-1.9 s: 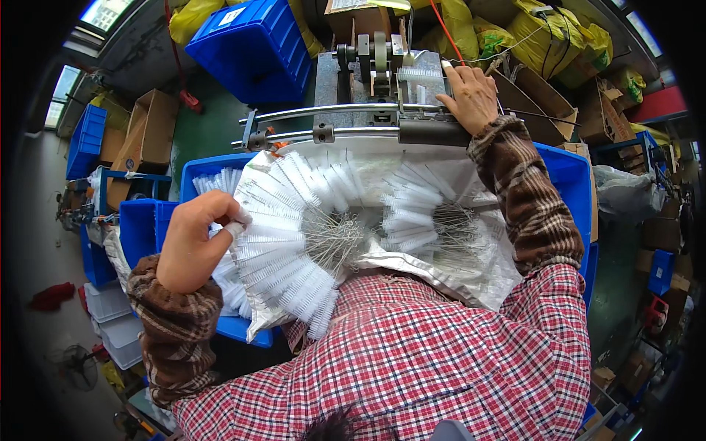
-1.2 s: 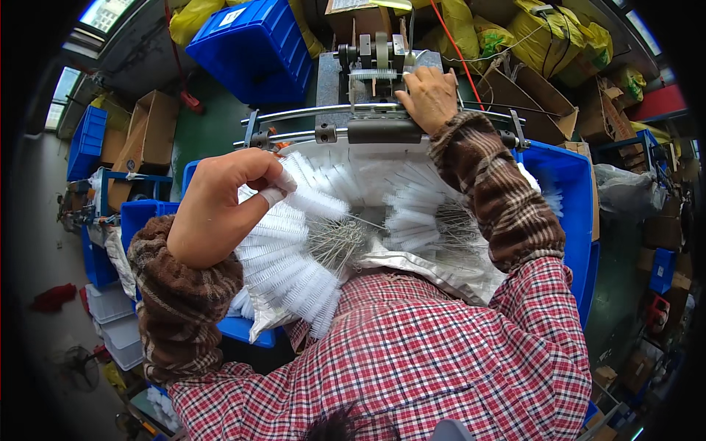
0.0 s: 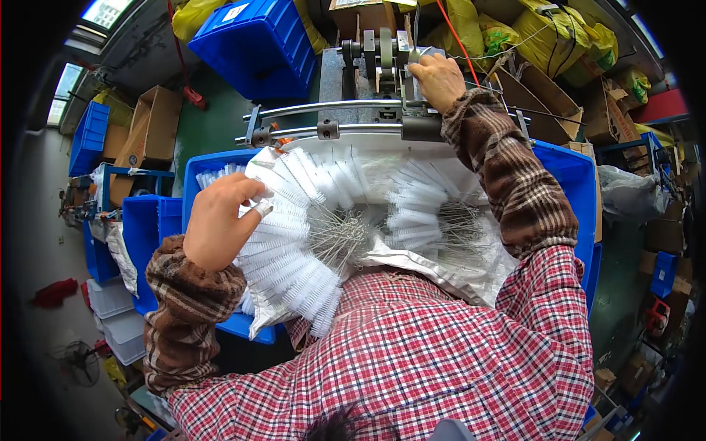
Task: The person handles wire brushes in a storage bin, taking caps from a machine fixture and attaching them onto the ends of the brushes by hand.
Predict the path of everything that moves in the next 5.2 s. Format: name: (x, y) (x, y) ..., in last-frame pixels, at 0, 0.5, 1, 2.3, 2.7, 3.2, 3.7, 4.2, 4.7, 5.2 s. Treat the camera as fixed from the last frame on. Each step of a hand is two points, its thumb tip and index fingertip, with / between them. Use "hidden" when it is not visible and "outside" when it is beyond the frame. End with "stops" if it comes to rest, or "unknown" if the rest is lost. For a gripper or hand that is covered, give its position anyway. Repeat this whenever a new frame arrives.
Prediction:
sliding machine carriage with black handle: (430, 129) (430, 129) (416, 129) (434, 127) (434, 127) (434, 127) (434, 127) (394, 128) (431, 129) (430, 126)
white bristle wire brush: (419, 71) (418, 69) (407, 71) (426, 250) hidden hidden hidden hidden hidden hidden
white bristle wire brush: hidden (282, 225) (268, 218) (371, 149) (419, 69) (418, 69) (423, 72) (385, 70) (419, 72) hidden
white bristle wire brush: hidden hidden hidden hidden hidden (280, 211) (272, 208) (301, 188) (325, 188) (371, 156)
left hand: (261, 207)/(262, 194) (250, 231)/(250, 216) (220, 218)/(225, 207) (356, 153)/(367, 138) (258, 213)/(259, 196) (248, 217)/(249, 199) (230, 212)/(233, 203) (251, 190)/(256, 181) (280, 182)/(285, 174) (354, 154)/(363, 139)
right hand: (419, 76)/(410, 70) (425, 76)/(409, 67) (426, 94)/(436, 80) (391, 155)/(381, 141) (422, 77)/(414, 73) (419, 75)/(411, 70) (432, 81)/(422, 68) (408, 91)/(417, 78) (448, 81)/(453, 75) (382, 171)/(370, 153)

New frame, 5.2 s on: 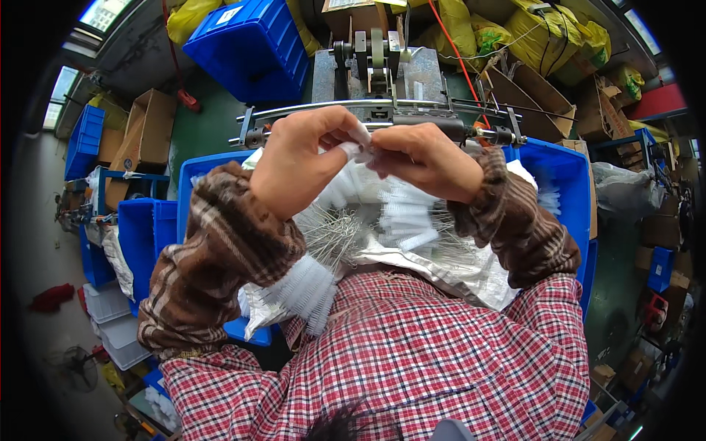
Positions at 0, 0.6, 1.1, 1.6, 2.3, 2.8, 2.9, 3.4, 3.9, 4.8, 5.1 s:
sliding machine carriage with black handle: (430, 123) (430, 123) (430, 123) (431, 127) (389, 127) (426, 128) (426, 128) (426, 128) (426, 128) (387, 127) (430, 129)
white bristle wire brush: (366, 154) (411, 70) (410, 69) (419, 71) (380, 70) (439, 97) (439, 146) hidden hidden hidden hidden
white bristle wire brush: hidden hidden (272, 225) (270, 223) (282, 216) (264, 173) (309, 158) (410, 74) (410, 68) (379, 70) (421, 71)
white bristle wire brush: hidden hidden hidden hidden hidden hidden hidden hidden (276, 236) (266, 226) (289, 203)
left hand: (350, 152)/(358, 138) (250, 219)/(249, 204) (238, 222)/(240, 209) (237, 221)/(238, 209) (250, 210)/(252, 202) (215, 166)/(225, 154) (257, 146)/(266, 134) (271, 195)/(275, 170) (243, 247)/(244, 227) (219, 238)/(224, 226) (237, 208)/(242, 197)
right hand: (377, 169)/(366, 152) (414, 77)/(404, 70) (412, 74)/(402, 68) (438, 88)/(441, 70) (403, 91)/(414, 81) (478, 108)/(473, 102) (473, 130)/(466, 119) (411, 78)/(405, 75) (411, 73)/(403, 66) (402, 91)/(411, 80) (451, 80)/(451, 74)

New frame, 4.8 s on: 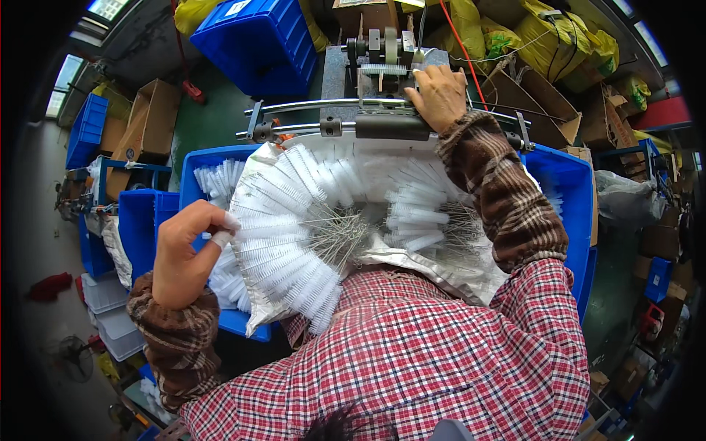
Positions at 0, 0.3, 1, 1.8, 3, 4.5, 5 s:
sliding machine carriage with black handle: (392, 127) (434, 130) (434, 130) (436, 129) (440, 130) (438, 129) (385, 127)
white bristle wire brush: (384, 69) (426, 71) hidden hidden hidden hidden hidden
white bristle wire brush: (269, 226) (293, 203) (419, 76) (424, 71) (443, 89) hidden hidden
white bristle wire brush: hidden hidden hidden (278, 229) (303, 194) (425, 73) (377, 69)
left hand: (221, 237)/(226, 226) (239, 208)/(245, 197) (281, 185)/(286, 157) (243, 231)/(244, 216) (242, 190)/(255, 170) (249, 197)/(255, 186) (227, 200)/(235, 187)
right hand: (407, 91)/(416, 80) (456, 81)/(456, 75) (418, 83)/(412, 79) (439, 86)/(440, 70) (480, 101)/(476, 96) (446, 86)/(448, 70) (402, 91)/(411, 77)

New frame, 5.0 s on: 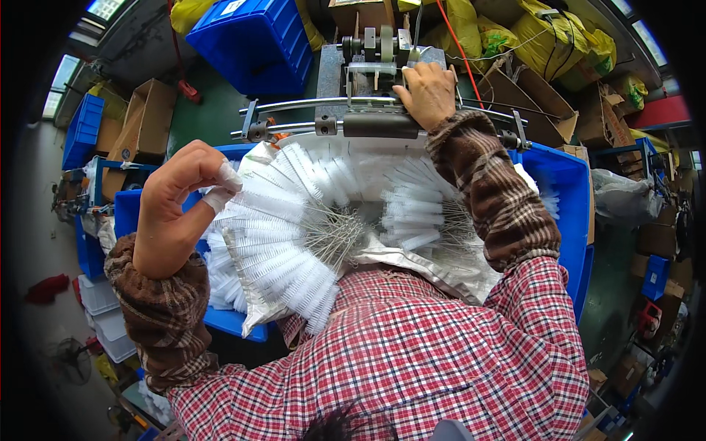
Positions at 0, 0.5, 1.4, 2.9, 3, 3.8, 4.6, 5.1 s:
sliding machine carriage with black handle: (379, 126) (433, 128) (433, 128) (384, 126) (376, 126) (433, 129) stops
white bristle wire brush: (372, 68) (423, 71) hidden hidden hidden hidden hidden hidden
white bristle wire brush: (272, 197) (332, 183) (416, 72) (374, 68) (368, 68) (441, 119) hidden hidden
white bristle wire brush: hidden hidden hidden (298, 184) (307, 183) (370, 157) (415, 68) (419, 67)
left hand: (221, 200)/(229, 186) (285, 173)/(296, 160) (275, 168)/(288, 142) (258, 175)/(262, 165) (265, 175)/(270, 163) (334, 139)/(342, 126) (248, 185)/(253, 168) (247, 182)/(252, 172)
right hand: (396, 90)/(406, 76) (456, 80)/(456, 73) (418, 83)/(412, 78) (399, 89)/(406, 73) (396, 89)/(402, 73) (476, 121)/(469, 108) (416, 73)/(409, 68) (407, 73)/(403, 69)

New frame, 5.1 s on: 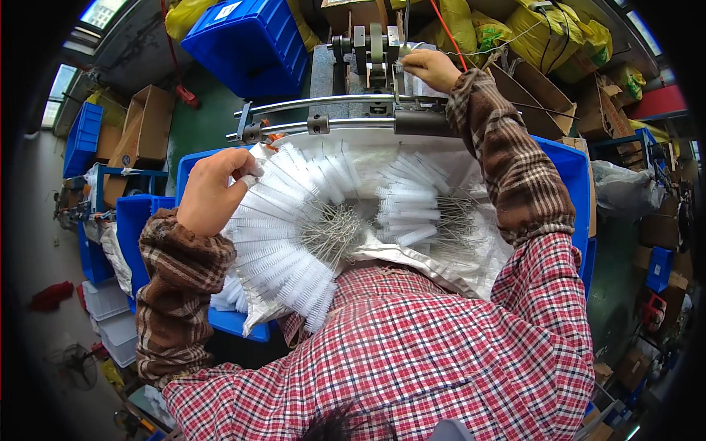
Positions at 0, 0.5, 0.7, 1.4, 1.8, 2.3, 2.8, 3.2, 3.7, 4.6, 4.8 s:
sliding machine carriage with black handle: (427, 123) (427, 123) (430, 124) (410, 123) (424, 123) (424, 123) (424, 123) (424, 123) (424, 123) (381, 123) (422, 124)
white bristle wire brush: (413, 63) (414, 68) (416, 67) (397, 67) (448, 68) hidden hidden hidden hidden hidden hidden
white bristle wire brush: (282, 190) (240, 183) (246, 164) (304, 165) (352, 153) (377, 100) (408, 65) (408, 65) (408, 65) (372, 66) (409, 66)
white bristle wire brush: hidden hidden hidden hidden hidden hidden hidden hidden (291, 196) (333, 173) (347, 168)
left hand: (244, 182)/(249, 172) (197, 187)/(201, 176) (201, 168)/(205, 155) (266, 156)/(271, 143) (314, 134)/(324, 126) (351, 111)/(364, 89) (325, 168)/(322, 164) (271, 191)/(277, 184) (260, 187)/(268, 176) (290, 162)/(306, 153) (309, 155)/(323, 146)
right hand: (401, 69)/(398, 65) (426, 79)/(426, 60) (435, 92)/(445, 72) (424, 83)/(429, 75) (478, 85)/(479, 83) (394, 110)/(390, 100) (408, 71)/(400, 69) (409, 70)/(401, 68) (414, 73)/(403, 62) (396, 86)/(407, 77) (438, 75)/(441, 70)

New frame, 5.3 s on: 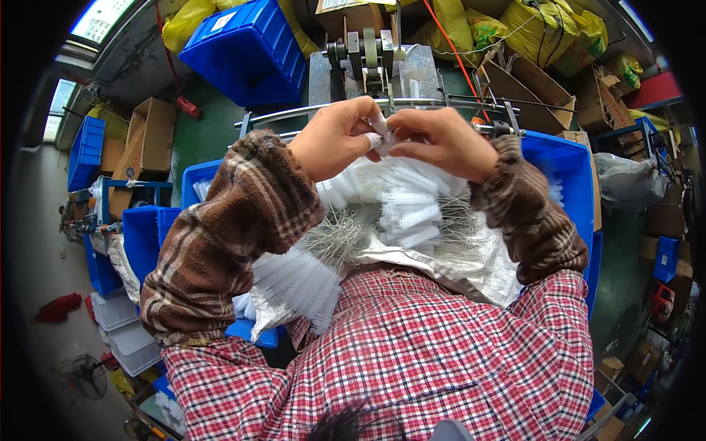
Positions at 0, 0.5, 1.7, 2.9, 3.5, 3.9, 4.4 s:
sliding machine carriage with black handle: (422, 126) (421, 125) (404, 126) hidden (424, 128) (424, 128) (379, 127)
white bristle wire brush: (384, 141) (405, 67) (391, 71) hidden hidden hidden hidden
white bristle wire brush: hidden hidden (279, 212) (373, 128) (408, 70) (414, 72) (367, 71)
white bristle wire brush: hidden hidden hidden hidden (273, 236) (270, 235) (259, 224)
left hand: (361, 145)/(375, 129) (316, 174)/(325, 170) (249, 215)/(252, 200) (351, 128)/(357, 115) (239, 250)/(241, 229) (237, 244)/(236, 229) (216, 231)/(217, 218)
right hand: (401, 149)/(394, 130) (405, 72)/(401, 70) (412, 92)/(422, 79) (384, 134)/(376, 118) (407, 74)/(398, 68) (428, 83)/(425, 64) (390, 90)/(401, 79)

